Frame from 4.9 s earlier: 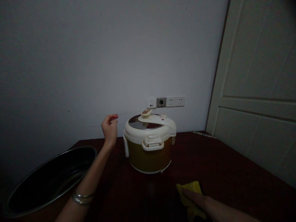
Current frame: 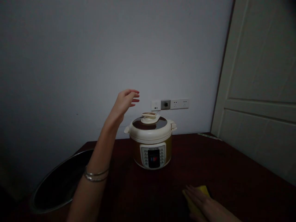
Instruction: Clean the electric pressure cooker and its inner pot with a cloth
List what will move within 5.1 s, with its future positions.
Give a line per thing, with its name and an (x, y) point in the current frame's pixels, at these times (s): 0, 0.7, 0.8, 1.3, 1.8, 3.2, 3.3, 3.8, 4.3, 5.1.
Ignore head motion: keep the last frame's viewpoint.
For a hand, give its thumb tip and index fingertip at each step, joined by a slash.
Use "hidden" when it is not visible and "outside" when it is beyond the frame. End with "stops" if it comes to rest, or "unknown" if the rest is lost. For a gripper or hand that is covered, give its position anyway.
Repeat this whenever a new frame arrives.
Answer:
yellow and black cloth: (198, 197) (168, 152) (169, 144) (172, 140) (167, 144) (156, 154) (157, 148) (177, 168) (187, 181) (187, 181)
left hand: (136, 93)/(140, 93) (124, 125)/(121, 123) (124, 126)/(124, 125) (123, 127)/(128, 130) (124, 127)/(128, 131) (122, 127)/(127, 129) (122, 127)/(128, 128) (123, 128)/(128, 130) (125, 130)/(127, 129) (125, 131)/(124, 128)
right hand: (192, 216)/(184, 190) (171, 146)/(172, 138) (171, 139)/(173, 132) (175, 134)/(172, 132) (169, 142)/(174, 135) (154, 164)/(144, 164) (155, 156)/(145, 155) (177, 179)/(164, 174) (151, 120)/(148, 116) (142, 115)/(145, 114)

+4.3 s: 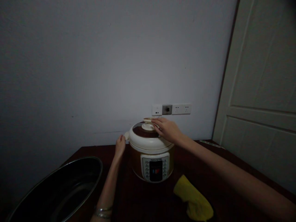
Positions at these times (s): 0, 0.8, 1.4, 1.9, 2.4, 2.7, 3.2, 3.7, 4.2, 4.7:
gold and white electric pressure cooker: (151, 152) (152, 152) (152, 153) (151, 153) (151, 153) (156, 163) stops
inner pot with dark interior: (58, 193) (58, 193) (58, 193) (58, 193) (58, 193) (58, 193) (58, 193) (62, 209) outside outside
left hand: (124, 136)/(126, 135) (123, 137)/(123, 133) (124, 136)/(125, 133) (124, 136)/(126, 133) (123, 135)/(124, 131) (119, 132)/(112, 122) (52, 159)/(54, 155) (33, 190)/(19, 207) (28, 206)/outside outside
right hand: (154, 127)/(150, 122) (143, 120)/(147, 119) (167, 97)/(167, 102) unknown

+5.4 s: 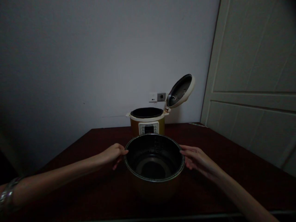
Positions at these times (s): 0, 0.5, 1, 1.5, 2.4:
yellow and black cloth: (176, 152) (176, 152) (176, 152) (178, 144) (182, 132)
left hand: (132, 151)/(123, 158) (132, 152)/(122, 160) (131, 143)/(123, 154) (143, 131)/(139, 138) (146, 137)/(141, 143)
right hand: (179, 152)/(174, 147) (179, 153)/(174, 148) (182, 147)/(180, 148) (171, 156)/(167, 152) (182, 135)/(182, 129)

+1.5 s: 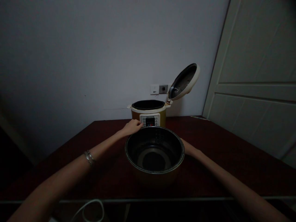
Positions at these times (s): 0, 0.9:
yellow and black cloth: (178, 134) (183, 123)
left hand: (144, 123)/(139, 130) (146, 129)/(142, 134)
right hand: (170, 147)/(167, 144) (182, 127)/(183, 121)

